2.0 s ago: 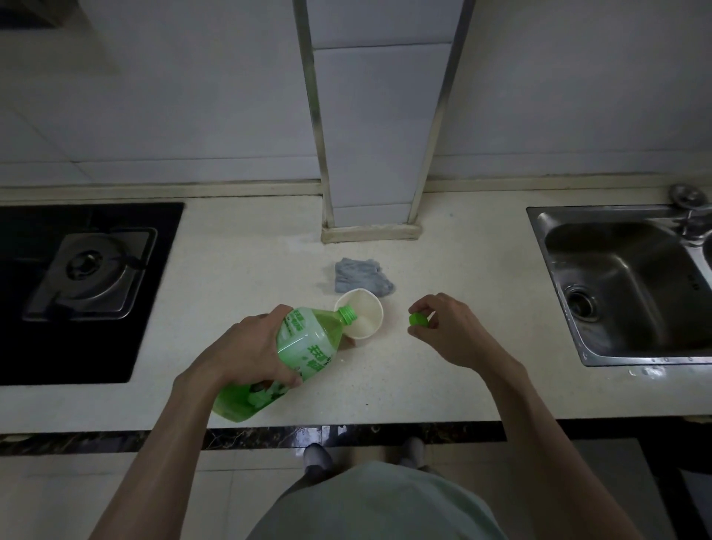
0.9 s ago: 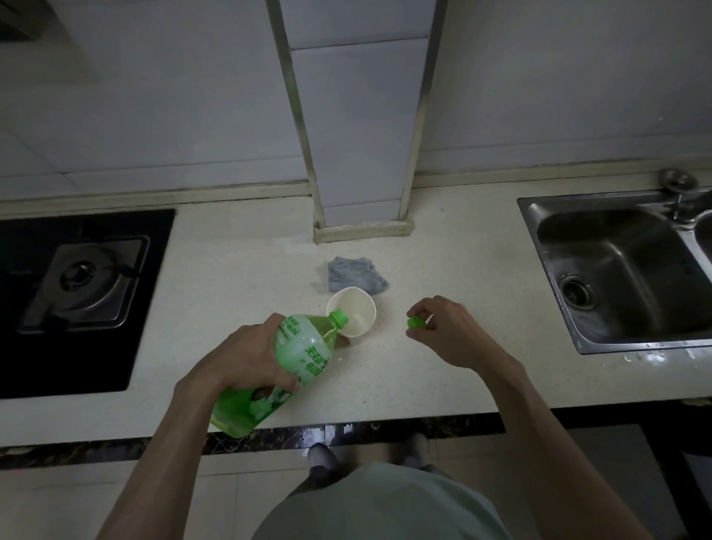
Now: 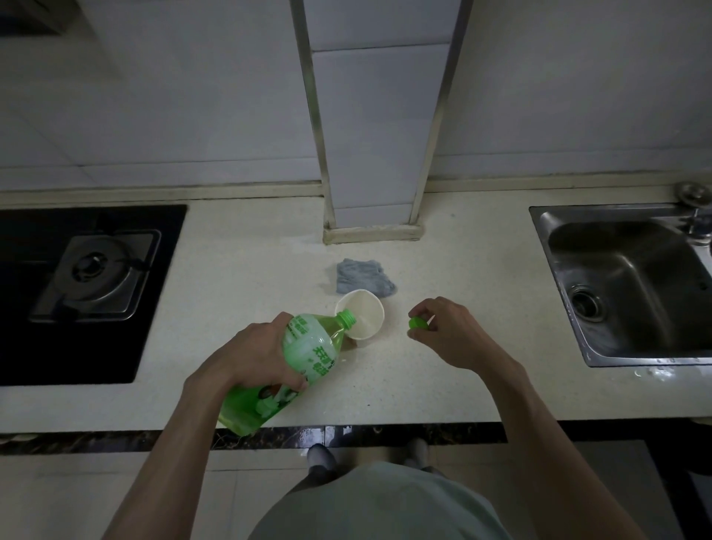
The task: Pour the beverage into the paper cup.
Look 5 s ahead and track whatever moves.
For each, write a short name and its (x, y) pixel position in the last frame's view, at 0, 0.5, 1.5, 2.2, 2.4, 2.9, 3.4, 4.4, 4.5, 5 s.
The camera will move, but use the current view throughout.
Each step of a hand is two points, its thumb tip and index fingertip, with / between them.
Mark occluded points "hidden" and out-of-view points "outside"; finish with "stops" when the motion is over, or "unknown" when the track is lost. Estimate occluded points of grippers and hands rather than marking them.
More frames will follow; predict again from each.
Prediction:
green beverage bottle: (288, 369) (285, 371) (287, 374) (285, 372) (284, 372) (284, 368) (285, 367) (288, 364) (288, 363) (302, 351)
green bottle cap: (417, 324) (415, 323) (417, 326) (412, 321) (411, 321) (409, 322) (409, 324) (409, 324) (408, 320) (369, 288)
left hand: (307, 386)/(300, 332) (305, 388)/(297, 332) (307, 392)/(298, 336) (304, 390)/(293, 334) (303, 390)/(292, 333) (303, 386)/(293, 330) (304, 386)/(293, 330) (307, 382)/(295, 326) (307, 380)/(296, 324) (325, 379)/(320, 307)
right hand: (409, 329)/(411, 315) (406, 328)/(409, 312) (408, 332)/(411, 316) (403, 326)/(406, 311) (401, 326)/(404, 310) (401, 326)/(404, 311) (401, 329)/(404, 314) (400, 329)/(403, 313) (398, 325)/(402, 309) (370, 298)/(364, 278)

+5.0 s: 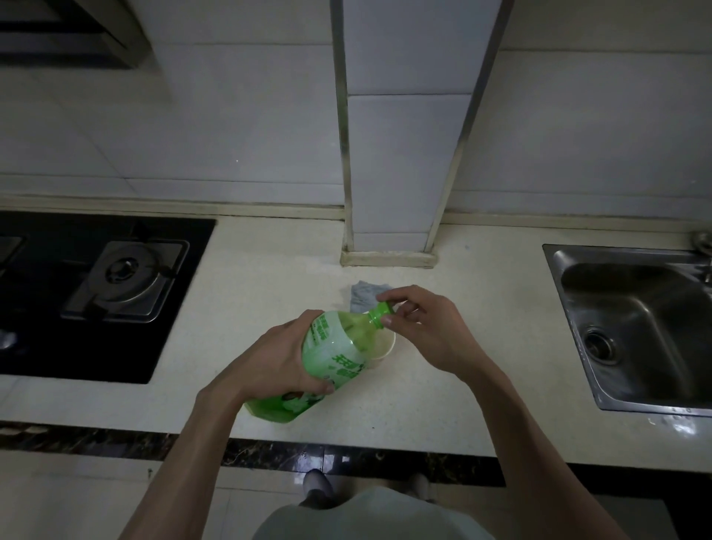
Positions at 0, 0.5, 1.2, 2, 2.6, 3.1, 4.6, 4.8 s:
green beverage bottle: (316, 364) (314, 353) (304, 364) (283, 358) (260, 367) (221, 352) (195, 342) (178, 367)
green bottle cap: (384, 308) (381, 279) (357, 288) (337, 283) (321, 287) (271, 270) (196, 265) (142, 282)
left hand: (336, 393)/(336, 324) (320, 386)/(327, 299) (314, 400)/(314, 309) (294, 397)/(296, 302) (271, 405)/(272, 309) (233, 390)/(225, 294) (231, 362)/(162, 309) (221, 376)/(133, 345)
right hand: (384, 319)/(380, 299) (391, 296)/(367, 272) (352, 262)/(375, 308) (316, 295)/(340, 286) (275, 268)/(339, 304) (232, 247)/(293, 283) (185, 238)/(211, 288) (197, 300)/(200, 304)

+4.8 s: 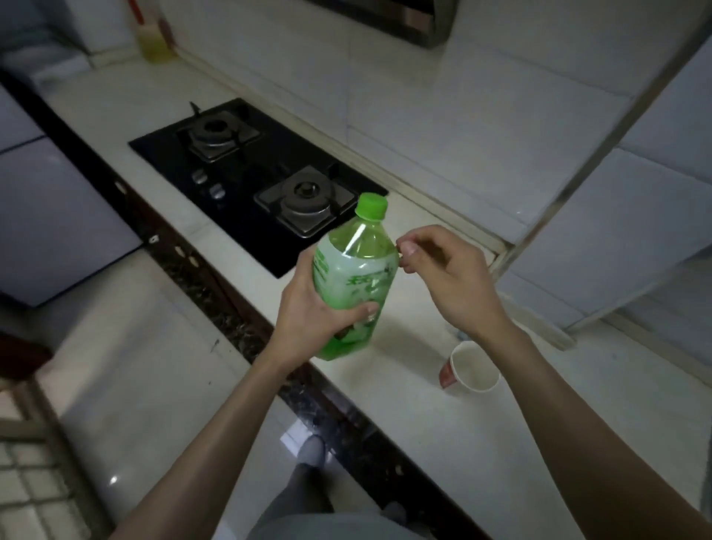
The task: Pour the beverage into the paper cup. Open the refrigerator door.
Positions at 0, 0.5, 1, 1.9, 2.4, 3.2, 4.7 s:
green beverage bottle: (352, 281) (220, 334) outside outside outside outside outside
green bottle cap: (372, 206) (192, 235) outside outside outside outside outside
left hand: (375, 308)/(334, 246) (257, 348)/(182, 304) outside outside outside outside outside
right hand: (407, 242)/(400, 246) (280, 302)/(261, 282) outside outside outside outside outside

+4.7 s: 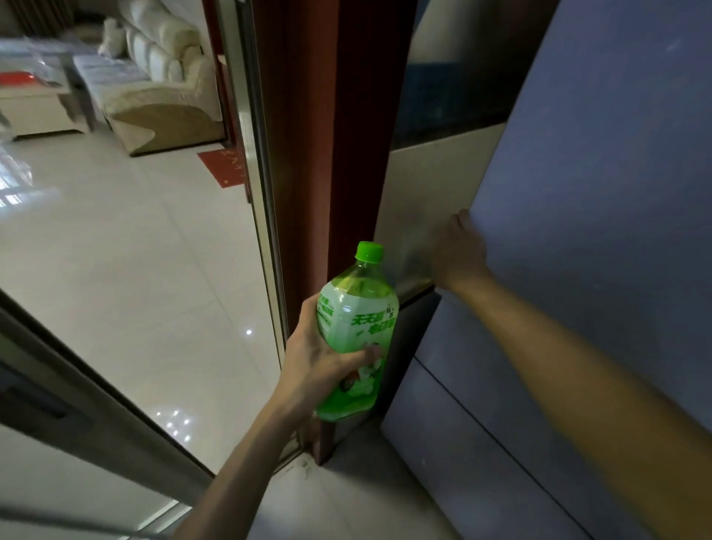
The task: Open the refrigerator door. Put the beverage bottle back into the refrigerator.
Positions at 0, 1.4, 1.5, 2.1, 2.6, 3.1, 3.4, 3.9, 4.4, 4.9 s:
green beverage bottle: (356, 336) (391, 424) (404, 418) (517, 350) (602, 330) (670, 238) (703, 180) (679, 173) (657, 157) (652, 159)
green bottle cap: (369, 252) (416, 379) (435, 368) (609, 266) outside outside outside (709, 152) (649, 162) hidden
upper refrigerator door: (601, 223) outside stops
left hand: (379, 356)/(339, 298) (376, 487)/(390, 370) (391, 478)/(404, 364) (537, 388)/(524, 300) (634, 361)/(620, 286) (667, 252)/(708, 176) (692, 196)/outside (656, 177)/outside (601, 184)/(652, 152) (622, 183)/(650, 164)
right hand: (439, 252)/(442, 243) (446, 531)/(512, 499) (472, 523)/(539, 494) (560, 427)/(589, 409) (649, 430)/(664, 418) outside outside (696, 165)/outside (644, 181)/(661, 159) (679, 199)/(680, 191)

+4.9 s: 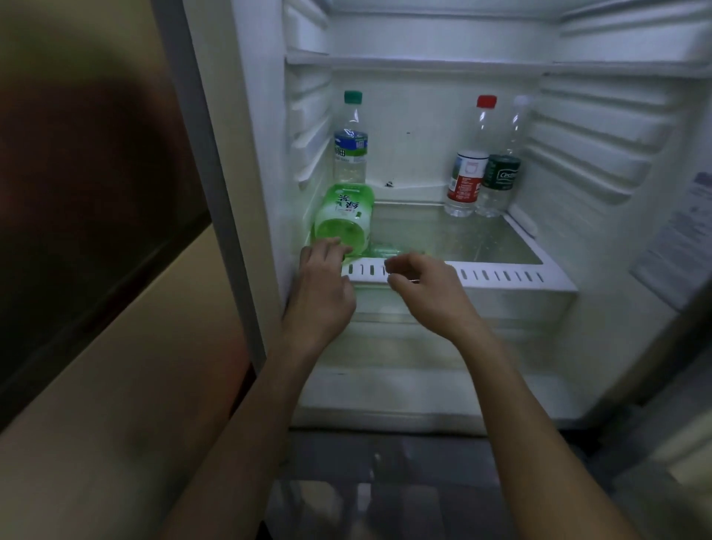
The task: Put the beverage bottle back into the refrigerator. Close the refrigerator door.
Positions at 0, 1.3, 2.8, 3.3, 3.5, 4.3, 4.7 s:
upper refrigerator door: (679, 473) (679, 473) outside outside hidden (521, 505) (479, 381)
left hand: (338, 277)/(348, 245) outside unknown
right hand: (392, 274)/(387, 261) outside unknown

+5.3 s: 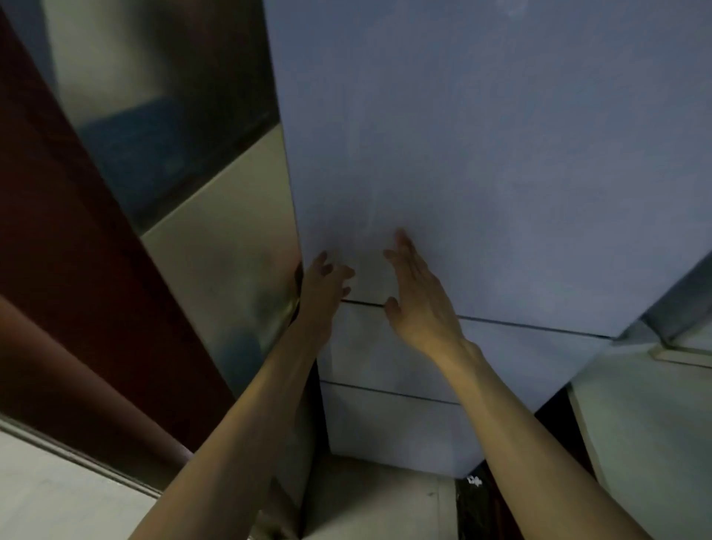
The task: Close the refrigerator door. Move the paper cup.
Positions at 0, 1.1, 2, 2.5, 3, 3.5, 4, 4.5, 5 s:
upper refrigerator door: (484, 161) (531, 245) hidden hidden hidden hidden hidden hidden hidden
left hand: (348, 274)/(326, 254) outside unknown
right hand: (396, 299)/(389, 247) outside unknown

